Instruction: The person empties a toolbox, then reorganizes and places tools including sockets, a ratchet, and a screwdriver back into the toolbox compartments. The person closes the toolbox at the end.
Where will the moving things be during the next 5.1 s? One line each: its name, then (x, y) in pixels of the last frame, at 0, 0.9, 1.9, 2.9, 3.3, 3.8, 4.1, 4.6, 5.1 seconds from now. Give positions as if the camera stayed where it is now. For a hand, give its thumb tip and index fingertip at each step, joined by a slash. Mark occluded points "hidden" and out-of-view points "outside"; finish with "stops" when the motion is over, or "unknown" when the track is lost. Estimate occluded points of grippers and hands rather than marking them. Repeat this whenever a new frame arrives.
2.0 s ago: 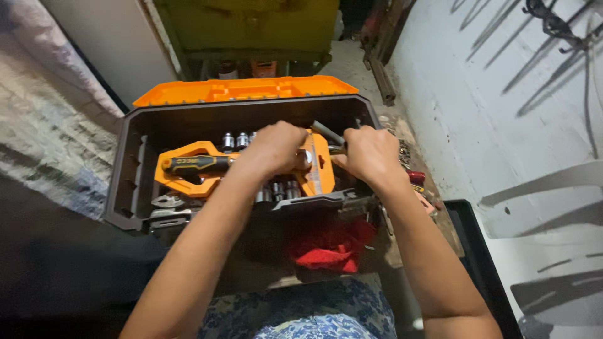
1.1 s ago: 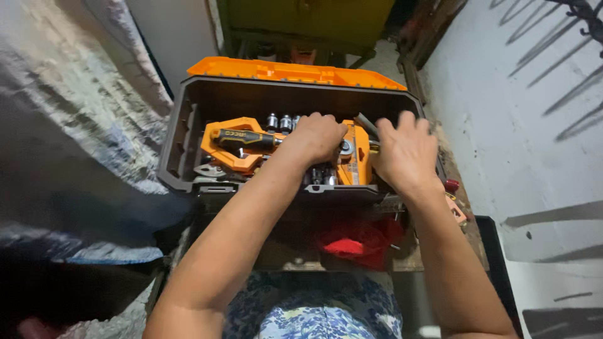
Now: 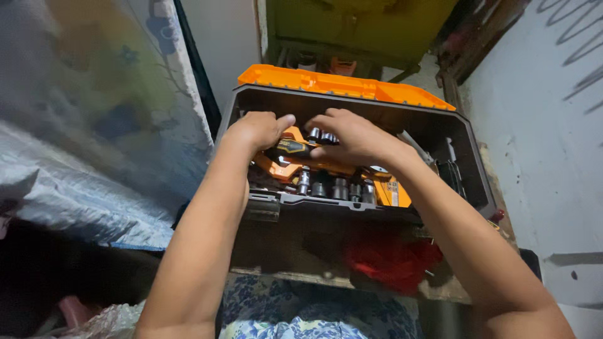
orange socket set holder with ratchet and sockets: (330, 164) (333, 150) (341, 152) stops
left hand: (294, 116)/(275, 127) (272, 128)/(268, 124) (289, 155)/(293, 141) (272, 172)/(281, 159) (272, 165)/(281, 147) (272, 173)/(280, 153) (275, 156)/(279, 134) (279, 153)/(282, 135) (288, 154)/(290, 143)
right hand: (313, 158)/(307, 128) (278, 156)/(269, 102) (276, 158)/(267, 103) stops

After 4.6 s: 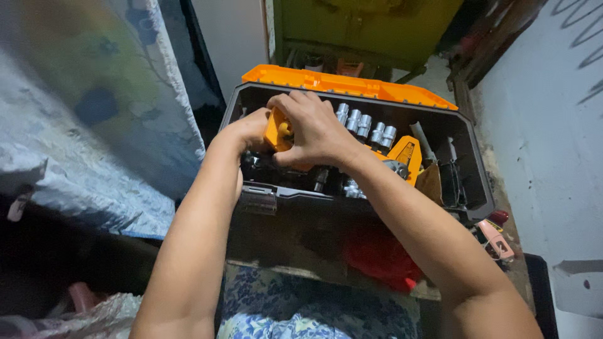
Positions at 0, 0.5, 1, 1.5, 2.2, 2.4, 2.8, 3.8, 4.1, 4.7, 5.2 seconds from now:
orange socket set holder with ratchet and sockets: (343, 147) (345, 143) (342, 146) (343, 145) (347, 147) (345, 147) (341, 159) (340, 160) (340, 158) (336, 158) (326, 154)
left hand: (285, 150)/(289, 132) (294, 151)/(297, 141) (288, 141)/(290, 130) (291, 140)/(294, 128) (293, 133)/(301, 120) (257, 65)/(265, 70) (271, 65)/(275, 74) (403, 178)/(410, 163) (404, 176)/(414, 171) (412, 175)/(420, 167) (411, 160)/(408, 159)
right hand: (279, 156)/(272, 103) (282, 155)/(274, 102) (280, 156)/(271, 103) (282, 157)/(275, 103) (282, 158)/(274, 102) (281, 156)/(275, 101) (272, 176)/(263, 137) (430, 143)/(435, 140) (444, 160)/(450, 157) (436, 182)/(449, 170) (436, 181)/(449, 168)

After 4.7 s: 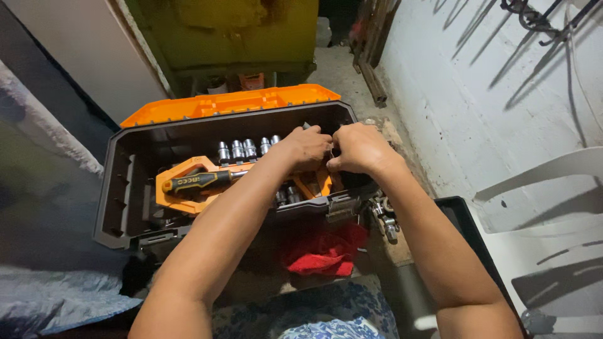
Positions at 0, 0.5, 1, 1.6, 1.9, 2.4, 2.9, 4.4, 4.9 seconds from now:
orange socket set holder with ratchet and sockets: (245, 173) (230, 175) (226, 169) (231, 167) (233, 164) (228, 147) (168, 144) (143, 178) (146, 182)
left hand: (319, 165)/(326, 155) (310, 152)/(310, 152) (302, 126)/(301, 128) (223, 145)/(210, 129) (199, 170)/(187, 164) (185, 151)/(161, 152) (94, 161)/(71, 169) (102, 167)/(64, 155) (273, 164)/(276, 154)
right hand: (333, 167)/(342, 152) (333, 166)/(341, 150) (306, 150)/(308, 117) (288, 141)/(296, 137) (285, 137)/(293, 131) (290, 113)/(291, 120) (217, 87)/(222, 90) (240, 118)/(243, 101) (305, 172)/(312, 156)

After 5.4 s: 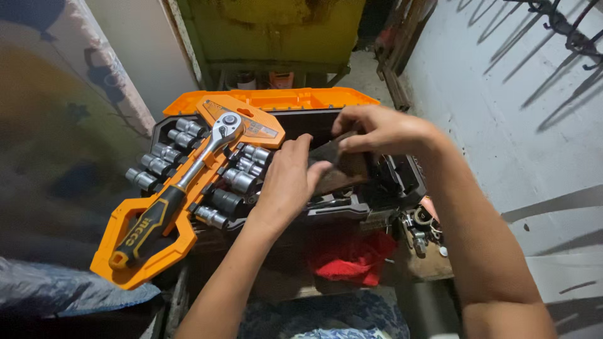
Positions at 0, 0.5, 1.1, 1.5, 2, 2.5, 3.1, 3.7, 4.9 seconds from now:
rusty metal plate: (339, 164) (320, 167) (320, 162) (319, 161) (320, 161) (321, 161) (322, 160) (326, 161) (364, 183)
black metal bracket: (387, 175) (387, 175) (387, 175) (385, 177) (384, 178) (355, 183) (345, 191) (351, 191) (351, 191)
left hand: (330, 170)/(311, 136) (328, 196)/(306, 142) (329, 189)/(301, 132) (329, 187)/(301, 133) (332, 187)/(302, 132) (334, 188)/(304, 133) (333, 187)/(305, 132) (333, 190)/(312, 135) (308, 168)/(306, 148)
right hand: (344, 149)/(337, 134) (331, 144)/(331, 155) (333, 194)/(332, 197) (366, 168)/(362, 157) (368, 169)/(367, 155) (357, 180)/(352, 162) (352, 182)/(339, 165) (325, 151)/(314, 145) (355, 170)/(355, 160)

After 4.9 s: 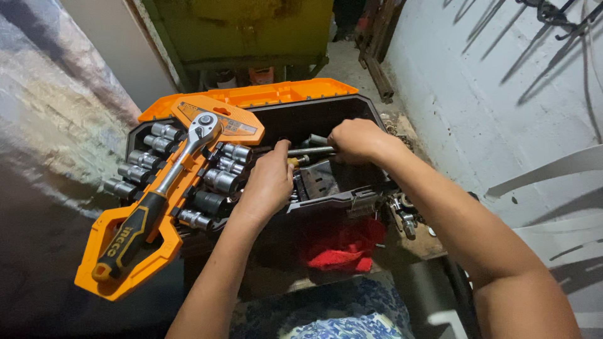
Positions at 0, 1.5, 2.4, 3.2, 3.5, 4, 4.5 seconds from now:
wire brush with pink handle: hidden (394, 155) (330, 135) (330, 144) (320, 150) stops
left hand: (290, 163)/(287, 143) (300, 169)/(302, 154) (302, 158)/(301, 134) (325, 159)/(328, 145) (351, 167)/(354, 151) (369, 168)/(372, 156) (377, 172)/(384, 161)
right hand: (340, 161)/(338, 151) (385, 164)/(390, 153) (315, 139)/(306, 135) (409, 140)/(401, 129) (421, 167)/(413, 158) (420, 191)/(416, 179) (424, 197)/(421, 185)

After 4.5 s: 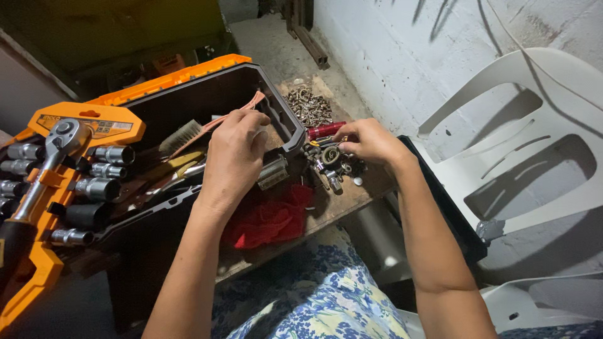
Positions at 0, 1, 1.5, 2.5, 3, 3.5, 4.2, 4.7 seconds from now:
orange socket set holder with ratchet and sockets: (31, 199) (31, 199) (31, 199) (31, 199) (31, 199) (31, 199) (45, 198) (44, 197)
wire brush with pink handle: (211, 126) (211, 126) (211, 126) (188, 133) (177, 138) (138, 152) stops
left hand: (263, 134)/(267, 121) (359, 158)/(367, 145) (320, 147)/(329, 133) (38, 192)/(21, 176) (60, 178)/(46, 161) (23, 186)/(7, 169) outside outside
right hand: (341, 149)/(337, 138) (409, 144)/(405, 135) (351, 129)/(344, 121) (215, 130)/(197, 118) (198, 134)/(180, 122) (131, 112)/(122, 94) (22, 128)/(30, 109) (36, 131)/(31, 105)

